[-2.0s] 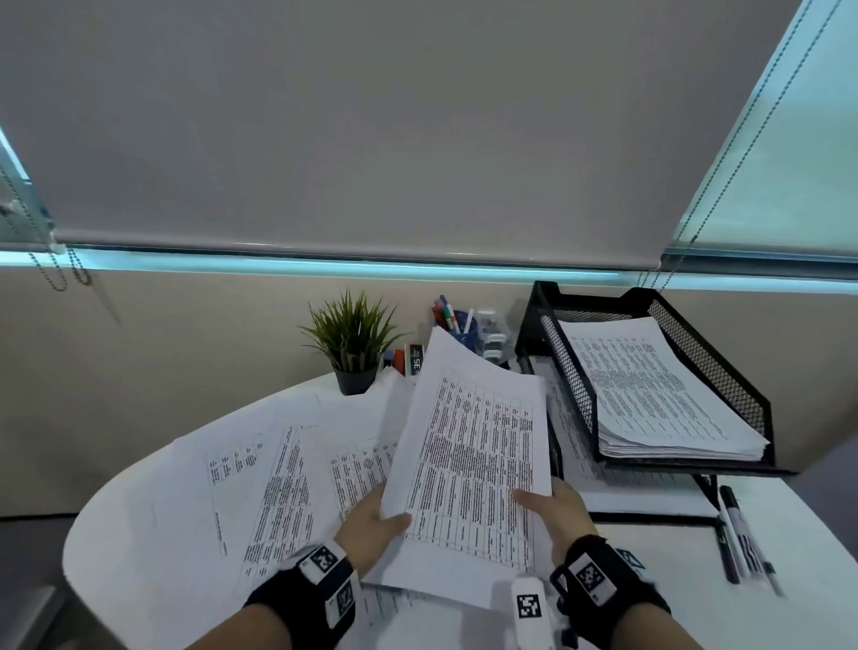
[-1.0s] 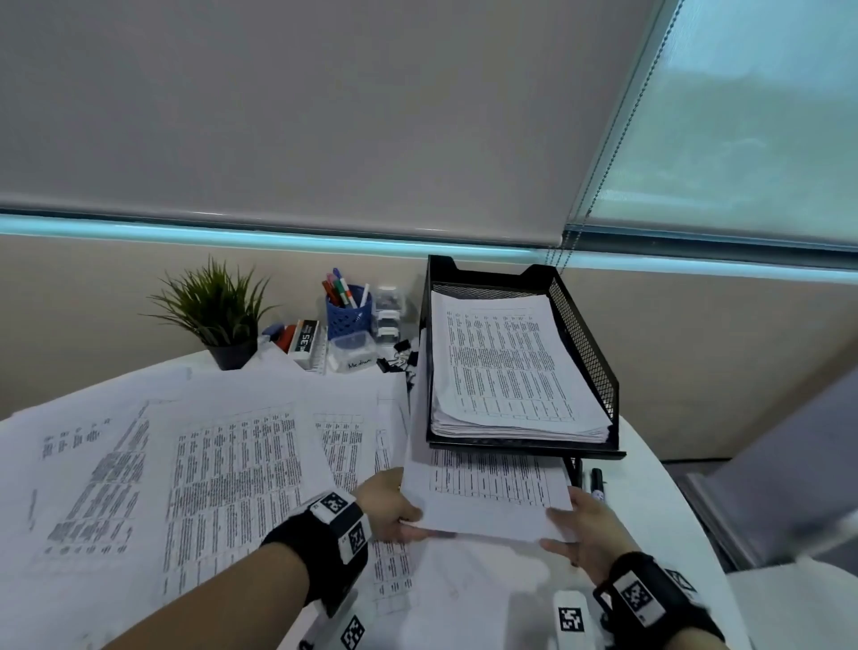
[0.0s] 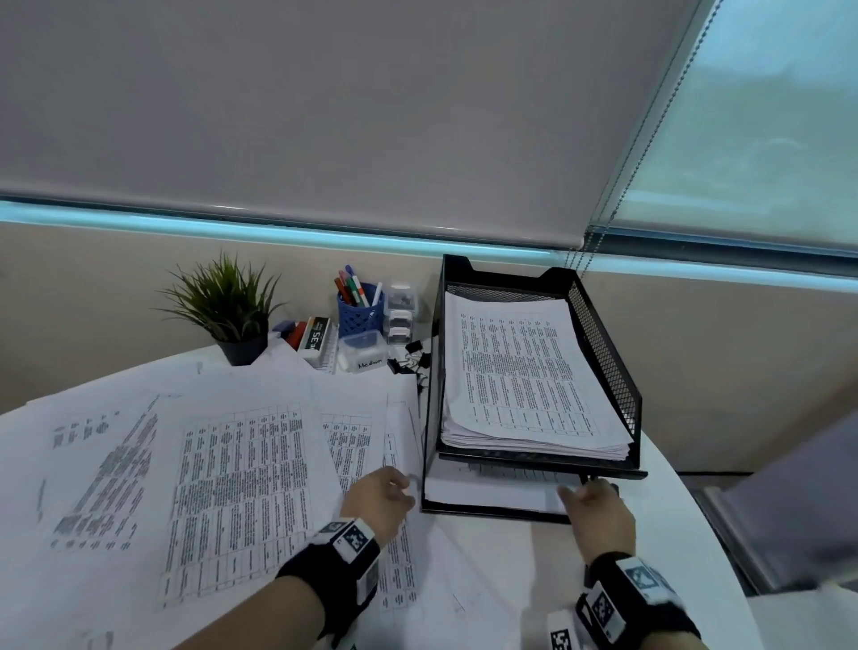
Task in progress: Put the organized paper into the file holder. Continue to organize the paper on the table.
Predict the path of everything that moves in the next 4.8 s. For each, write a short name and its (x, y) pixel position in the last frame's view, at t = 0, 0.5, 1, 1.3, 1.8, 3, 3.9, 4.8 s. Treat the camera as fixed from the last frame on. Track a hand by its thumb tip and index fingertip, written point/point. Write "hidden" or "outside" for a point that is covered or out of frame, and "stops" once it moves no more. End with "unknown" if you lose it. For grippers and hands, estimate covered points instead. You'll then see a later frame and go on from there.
thick stack of printed papers: (241, 496) (272, 493) (292, 500) (301, 520) (302, 519) (313, 521) (336, 501) (261, 506)
left hand: (408, 498)/(410, 492) (242, 473)/(223, 452) (213, 504)/(187, 454) (205, 523)/(196, 468) (127, 487)/(77, 469) (132, 502)/(101, 478) (120, 497)/(76, 502) (122, 482)/(120, 466)
right hand: (563, 489)/(576, 504) (375, 513)/(384, 513) (336, 498)/(380, 485) (322, 518)/(332, 520) (330, 518)/(339, 523) (331, 536)/(335, 525) (311, 506)/(362, 494) (247, 515)/(271, 493)

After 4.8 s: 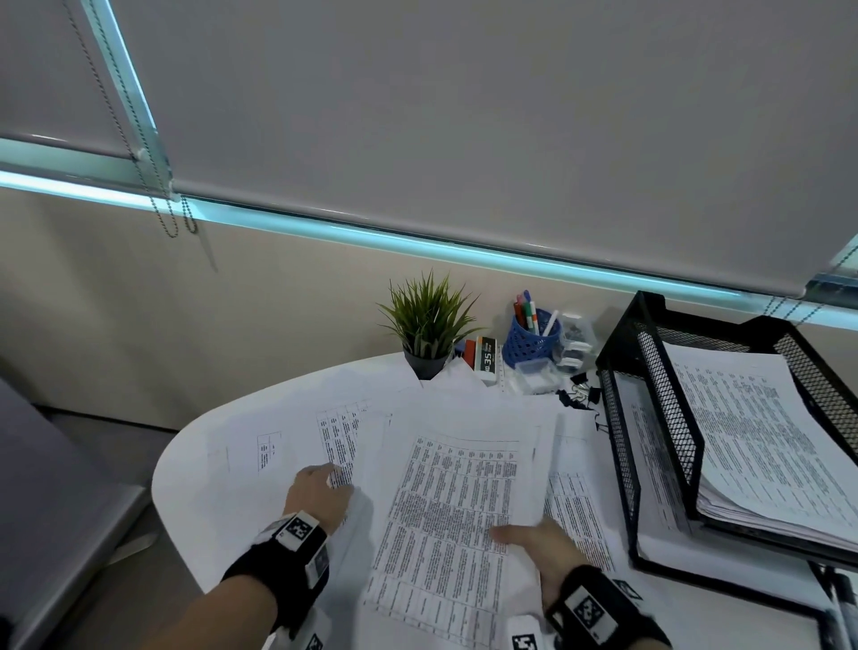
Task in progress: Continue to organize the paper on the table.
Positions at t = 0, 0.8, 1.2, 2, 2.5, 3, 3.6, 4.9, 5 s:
thick stack of printed papers: (445, 523) (485, 523) (482, 535) (515, 415) (508, 440) (509, 447) (511, 440) (515, 421) (514, 439)
left hand: (347, 485)/(334, 466) (398, 493)/(405, 492) (427, 528)/(411, 506) (437, 424)/(430, 375) (439, 441)/(435, 383) (469, 417)/(463, 385) (465, 436)/(453, 403) (464, 446)/(454, 440) (469, 459)/(457, 443)
right hand: (477, 544)/(486, 521) (538, 568)/(537, 518) (528, 578)/(525, 534) (563, 469)/(573, 432) (604, 479)/(598, 414) (574, 448)/(585, 390) (548, 450)/(586, 413) (545, 436)/(560, 421) (546, 444)/(564, 428)

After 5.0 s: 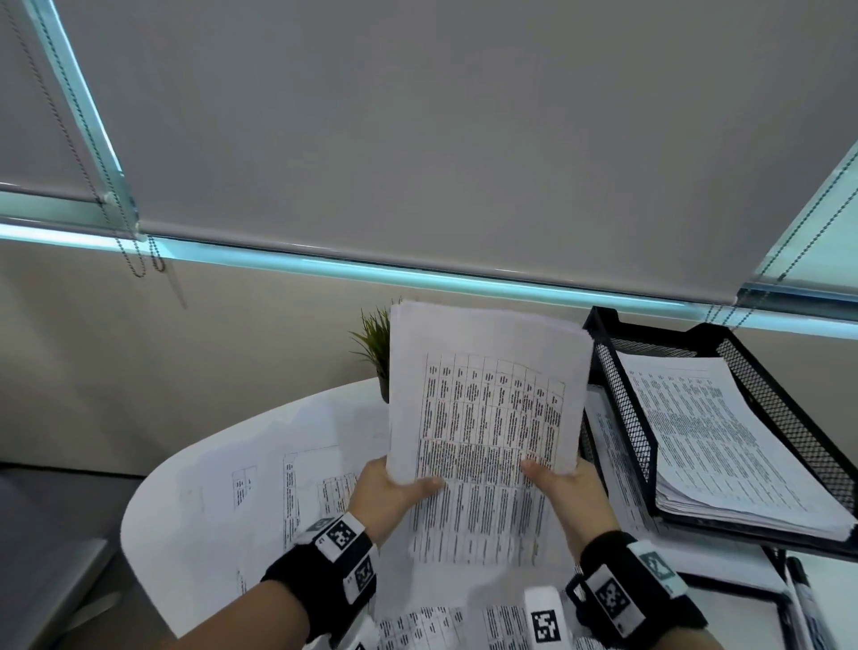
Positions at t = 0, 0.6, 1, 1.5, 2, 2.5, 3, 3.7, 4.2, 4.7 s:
thick stack of printed papers: (485, 453) (508, 558) (502, 564) (479, 561) (414, 550) (374, 548) (368, 538) (351, 543) (395, 534) (390, 535)
printed sheet with table: hidden hidden hidden hidden (530, 525) (500, 559) (510, 534) (472, 501) hidden hidden
printed sheet with table: hidden hidden hidden hidden hidden hidden hidden hidden (544, 489) (524, 497)
left hand: (443, 476)/(432, 462) (338, 519)/(293, 501) (340, 518)/(332, 512) (332, 513)/(325, 506) (370, 557)/(332, 560) (315, 547)/(306, 557) (307, 546)/(298, 550) (330, 544)/(316, 557) unknown
right hand: (515, 455)/(532, 440) (547, 580)/(562, 568) (534, 591)/(549, 596) (520, 589)/(530, 579) (464, 559)/(462, 525) (530, 548)/(555, 523) (575, 522)/(573, 527) (544, 478)/(536, 468) (470, 525)/(463, 513) (510, 479)/(552, 460)

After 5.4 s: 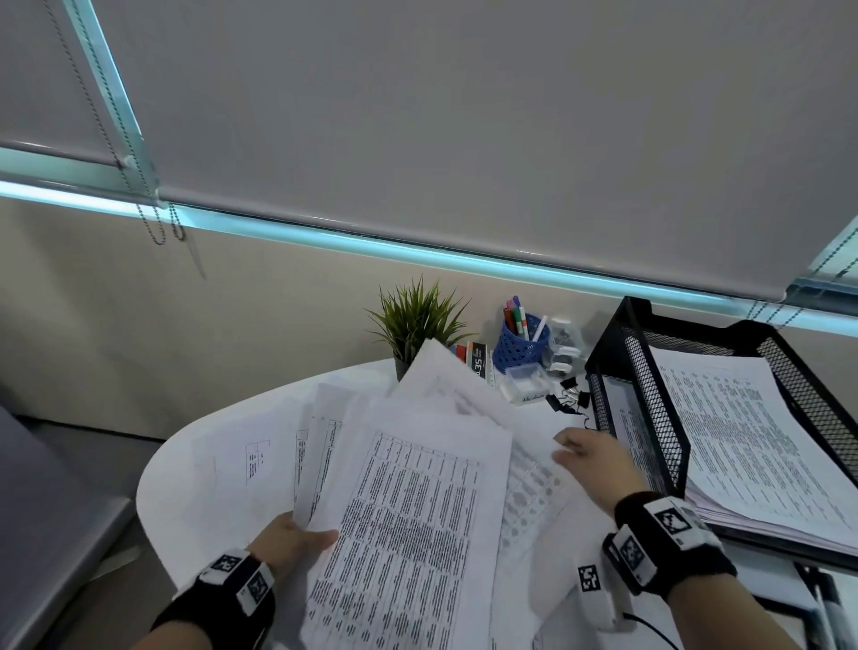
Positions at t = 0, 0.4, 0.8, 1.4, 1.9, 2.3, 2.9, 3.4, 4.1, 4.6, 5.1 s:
thick stack of printed papers: (399, 536) (388, 537) (379, 537) (436, 532) (418, 514) (457, 478) (471, 443) (478, 449) (477, 439) stops
printed sheet with table: (526, 469) (552, 418) (491, 452) hidden hidden hidden hidden hidden hidden hidden hidden
right hand: (552, 453)/(548, 448) (641, 386)/(629, 399) (586, 475)/(586, 480) (510, 548)/(528, 519) (486, 541)/(495, 520) (513, 500)/(502, 467) (533, 452)/(542, 403) (620, 386)/(566, 394) (528, 441)/(541, 407) (552, 414)/(565, 387) (527, 437)/(550, 398)

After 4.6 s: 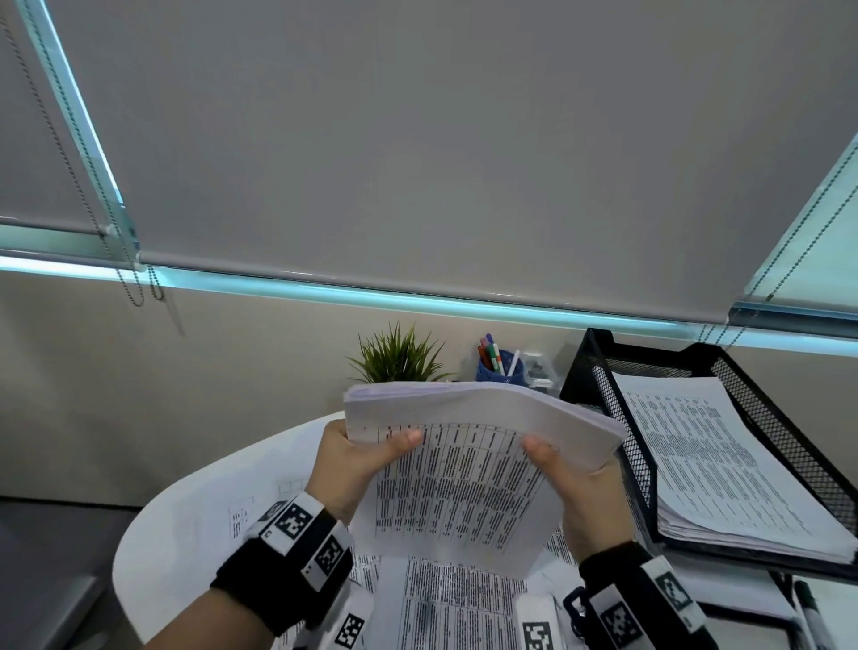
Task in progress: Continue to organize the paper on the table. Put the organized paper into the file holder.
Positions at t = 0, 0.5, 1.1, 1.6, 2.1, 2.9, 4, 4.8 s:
thick stack of printed papers: (463, 476) (459, 480) (462, 475) (472, 523) (551, 559) (703, 593) (638, 548) (638, 548)
loose bunch of printed papers: hidden hidden hidden hidden (464, 565) (464, 565) (464, 565) (474, 605)
left hand: (427, 448)/(419, 412) (426, 474)/(414, 433) (423, 514)/(403, 489) (433, 522)/(427, 505) (504, 579)/(513, 545) (645, 605)/(621, 558) (552, 581)/(541, 571) (400, 605)/(390, 582)
right hand: (524, 448)/(533, 421) (503, 472)/(521, 433) (477, 524)/(506, 492) (532, 541)/(533, 511) (620, 587)/(612, 569) (788, 641)/(764, 610) (675, 632)/(700, 647) (555, 620)/(594, 583)

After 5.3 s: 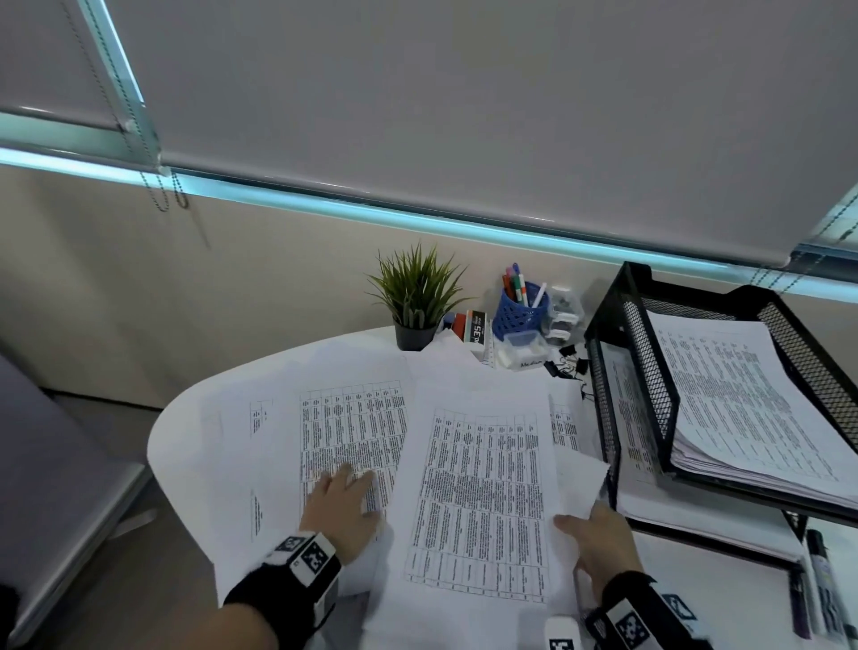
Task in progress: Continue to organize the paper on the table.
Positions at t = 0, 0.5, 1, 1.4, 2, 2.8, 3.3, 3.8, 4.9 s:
loose bunch of printed papers: (480, 503) (562, 435) (511, 438) (437, 495) (428, 497) (348, 499) (348, 490) (331, 493) (402, 479)
left hand: (377, 503)/(369, 461) (330, 480)/(274, 458) (326, 480)/(284, 453) (310, 465)/(298, 453) (344, 459)/(312, 463) (298, 485)/(284, 478) (296, 468)/(288, 459) (281, 468)/(269, 457) (341, 483)/(341, 481)
right hand: (561, 525)/(556, 512) (662, 446)/(660, 446) (599, 463)/(595, 453) (530, 510)/(541, 519) (510, 480)/(522, 460) (511, 502)/(586, 475) (442, 495)/(487, 457) (479, 484)/(476, 492) (520, 501)/(577, 482)

